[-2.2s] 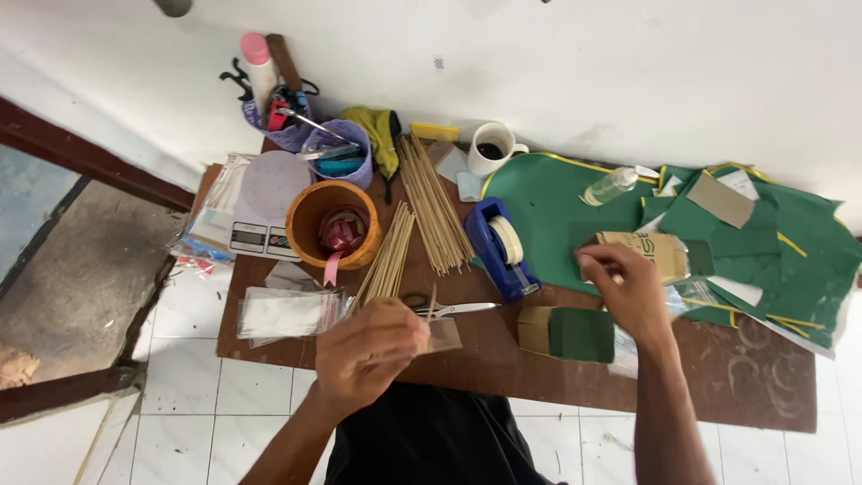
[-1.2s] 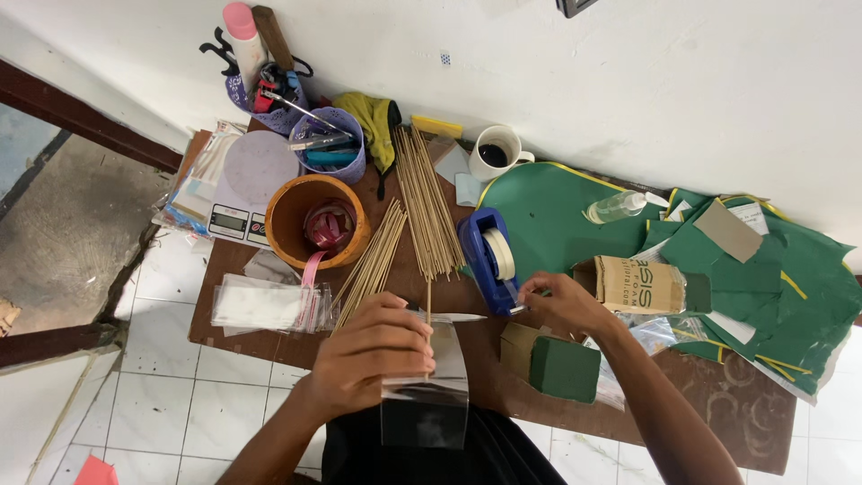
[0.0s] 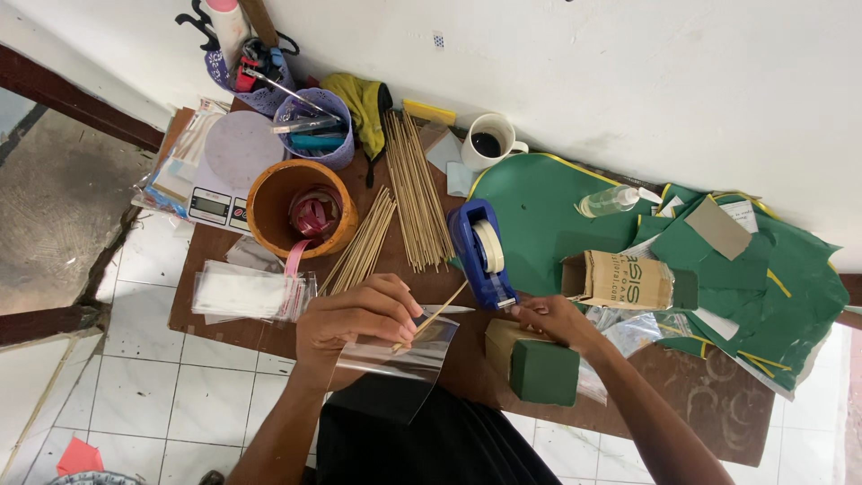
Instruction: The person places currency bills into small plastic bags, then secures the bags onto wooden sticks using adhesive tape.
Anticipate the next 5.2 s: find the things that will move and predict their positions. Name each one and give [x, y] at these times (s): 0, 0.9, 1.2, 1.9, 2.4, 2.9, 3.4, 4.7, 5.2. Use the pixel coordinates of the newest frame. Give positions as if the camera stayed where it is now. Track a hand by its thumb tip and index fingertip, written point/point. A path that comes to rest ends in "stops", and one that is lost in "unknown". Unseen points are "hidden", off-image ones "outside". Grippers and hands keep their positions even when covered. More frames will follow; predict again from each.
empty clear plastic bag: [391, 370] [402, 374] [403, 372] [345, 267] [313, 297] [328, 315] [269, 295] [244, 297] [244, 297]
wooden skewer: [431, 317] [440, 314] [440, 315] [425, 337] [424, 338] [430, 354] [407, 349] [369, 449] [364, 447]
left hand: [414, 346]/[409, 341] [423, 343]/[421, 334] [425, 341]/[421, 337] [374, 280]/[375, 274] [337, 329]/[343, 326] [349, 304]/[353, 292] [260, 294]/[265, 288] [377, 442]/[395, 435] [371, 443]/[387, 437]
right hand: [512, 310]/[515, 321] [512, 319]/[512, 319] [510, 316]/[510, 318] [544, 377]/[536, 344] [438, 358]/[434, 358] [433, 369]/[427, 366] [413, 363]/[410, 361] [477, 351]/[474, 346] [539, 287]/[536, 280]

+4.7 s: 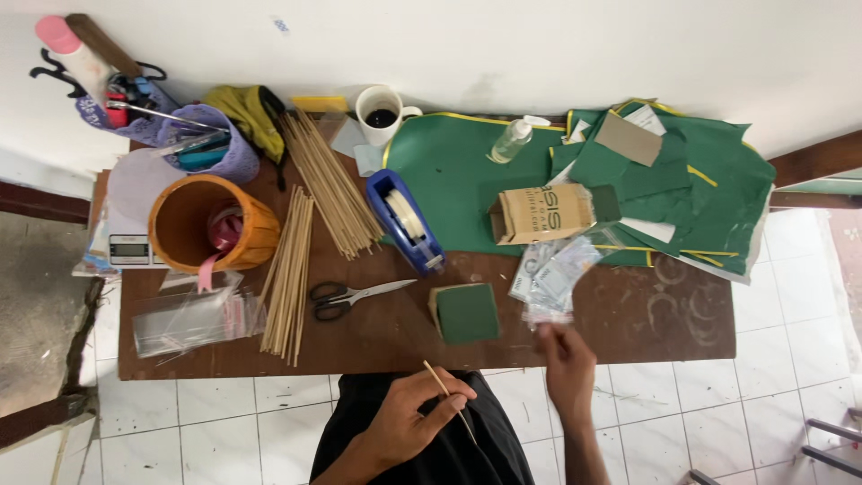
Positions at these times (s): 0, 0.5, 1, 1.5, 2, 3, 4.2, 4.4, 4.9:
wooden skewer: [451, 401] [443, 405] [475, 433] [472, 391] [541, 346] [546, 325] [525, 342] [537, 338] [542, 322]
2000 banknote in a plastic bag: [571, 264] [556, 268] [523, 295] [469, 339] [442, 326] [437, 293] [442, 352] [465, 380] [467, 364]
left hand: [460, 393]/[473, 393] [451, 399]/[463, 398] [485, 431]/[506, 418] [472, 364]/[486, 345] [452, 339]/[457, 321] [441, 296]/[436, 285] [473, 329]/[477, 314] [485, 348]/[486, 317] [479, 327]/[492, 317]
right hand: [540, 333]/[536, 330] [595, 279]/[592, 274] unknown

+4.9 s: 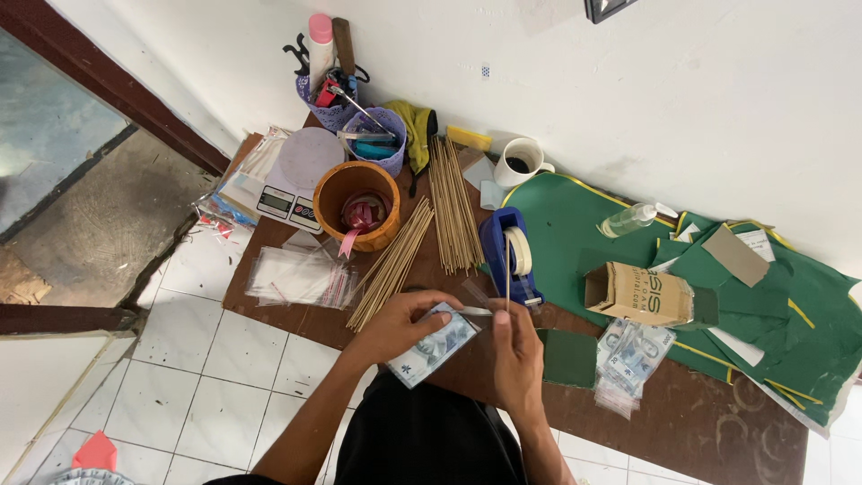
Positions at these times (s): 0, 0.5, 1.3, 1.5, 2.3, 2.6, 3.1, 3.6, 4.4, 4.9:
wooden skewer: [508, 317] [519, 377] [516, 392] [516, 393] [493, 386] [480, 375] [464, 393] [481, 389] [480, 393] [482, 406]
2000 banknote in a plastic bag: [431, 346] [401, 340] [410, 344] [409, 343] [419, 347] [425, 331] [427, 320] [435, 320] [433, 320] [424, 317]
left hand: [448, 317]/[461, 309] [447, 327]/[460, 321] [456, 342]/[464, 347] [455, 344]/[464, 346] [457, 345]/[460, 330] [455, 331]/[462, 310] [453, 361]/[455, 361] [460, 347]/[457, 358] [469, 344]/[453, 339] [459, 343]/[452, 336]
right hand: [500, 316]/[486, 312] [517, 382]/[508, 376] [503, 384]/[496, 379] [503, 382]/[495, 380] [486, 368]/[476, 358] [470, 355]/[462, 359] [467, 357]/[462, 357] [474, 363]/[470, 362] [475, 361]/[473, 365] [559, 378]/[555, 377]

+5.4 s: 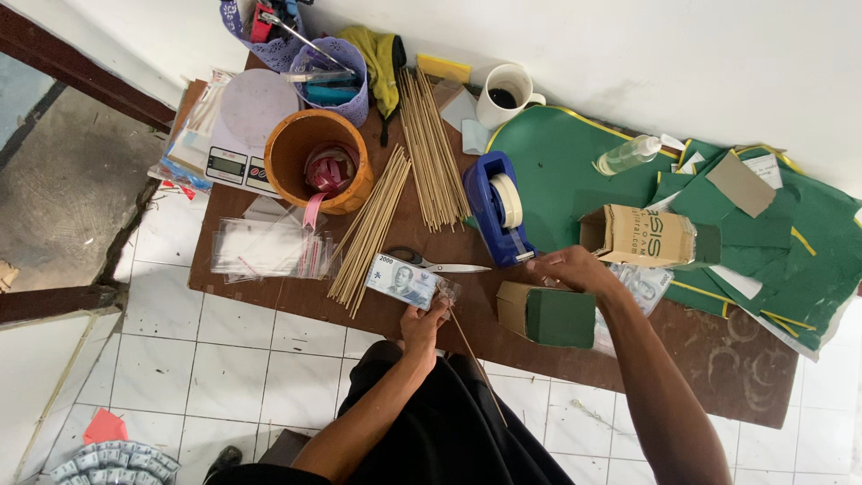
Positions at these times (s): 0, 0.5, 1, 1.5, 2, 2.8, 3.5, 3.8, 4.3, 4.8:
wooden skewer: [477, 364] [474, 357] [476, 361] [475, 362] [473, 365] [465, 352] [467, 360] [469, 360] [464, 358] [462, 354]
piece of clear adhesive tape: hidden [521, 253] [524, 255] [522, 264] [622, 265] [439, 291] stops
left hand: [447, 299]/[431, 291] [445, 300]/[431, 291] [445, 299]/[433, 291] [445, 300]/[432, 289] [444, 299]/[427, 310] [446, 299]/[437, 292] [447, 301]/[438, 294] stops
right hand: [534, 266]/[536, 274] [530, 267]/[532, 274] [536, 269]/[532, 273] [529, 272]/[529, 276] [616, 267]/[616, 267] [438, 292]/[437, 295] [440, 290]/[441, 294] [441, 290]/[444, 295] [441, 293]/[442, 296] [444, 298]/[448, 299]

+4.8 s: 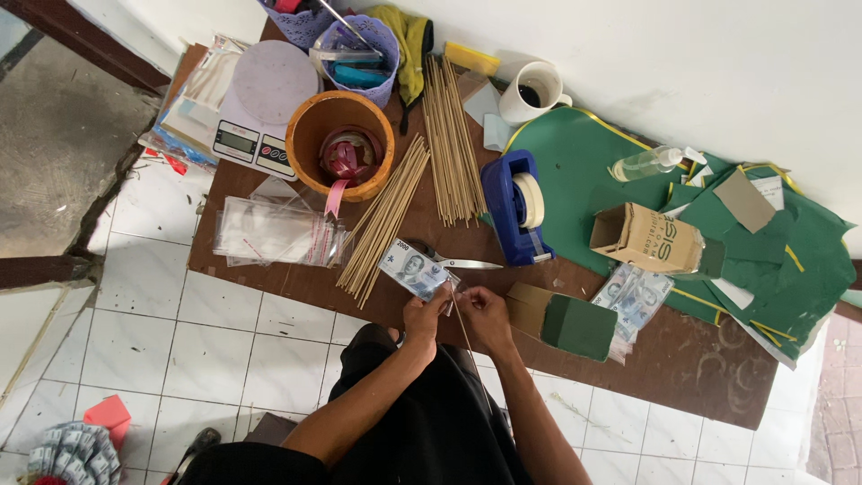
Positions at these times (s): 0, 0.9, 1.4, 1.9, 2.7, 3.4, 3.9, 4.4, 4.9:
wooden skewer: [470, 352] [475, 350] [474, 350] [474, 348] [470, 333] [485, 366] [493, 361] [485, 362] [488, 367]
2000 banknote in a plastic bag: [416, 271] [417, 271] [415, 271] [411, 276] [472, 264] [438, 323] [441, 323] [448, 318] [441, 305]
left hand: [447, 289]/[443, 293] [454, 281]/[447, 288] [454, 279]/[446, 289] [433, 274]/[427, 272] [437, 294]/[438, 269] [425, 314]/[442, 312] [444, 321]/[465, 286] [458, 322]/[472, 304] [454, 315]/[470, 297]
right hand: [457, 295]/[460, 296] [457, 291]/[453, 292] [456, 306]/[456, 305] [458, 308]/[458, 306] [463, 305]/[459, 304] [465, 352]/[459, 347] [488, 349]/[489, 337] [478, 345]/[483, 345] [481, 349]/[480, 347]

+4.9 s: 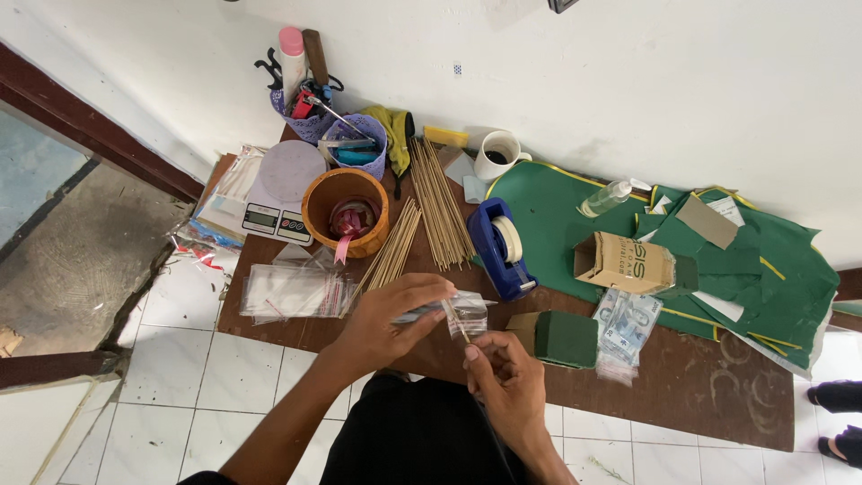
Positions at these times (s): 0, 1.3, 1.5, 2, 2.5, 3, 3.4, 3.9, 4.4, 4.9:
wooden skewer: [480, 366] [548, 363] [552, 354] [566, 356] [553, 351] [539, 349] [536, 343] [530, 350] [516, 359] [507, 356]
2000 banknote in a plastic bag: [431, 311] [423, 333] [414, 336] [425, 327] [429, 314] [454, 325] [474, 335] [458, 308] [482, 316] [511, 320]
left hand: [440, 314]/[450, 295] [441, 303]/[445, 303] [439, 303]/[437, 310] [431, 297]/[451, 284] [435, 294]/[448, 284] [451, 304]/[461, 287] [455, 329]/[462, 276] [470, 326]/[458, 294] [462, 320]/[457, 297] [490, 332]/[497, 316]
right hand: [471, 350]/[471, 351] [472, 318]/[471, 313] [477, 314]/[475, 310] [490, 306]/[488, 302] [497, 320]/[496, 303] [509, 328]/[503, 324] [508, 327]/[505, 324] [500, 342]/[496, 330] [489, 347]/[490, 336] [494, 334]/[491, 321]

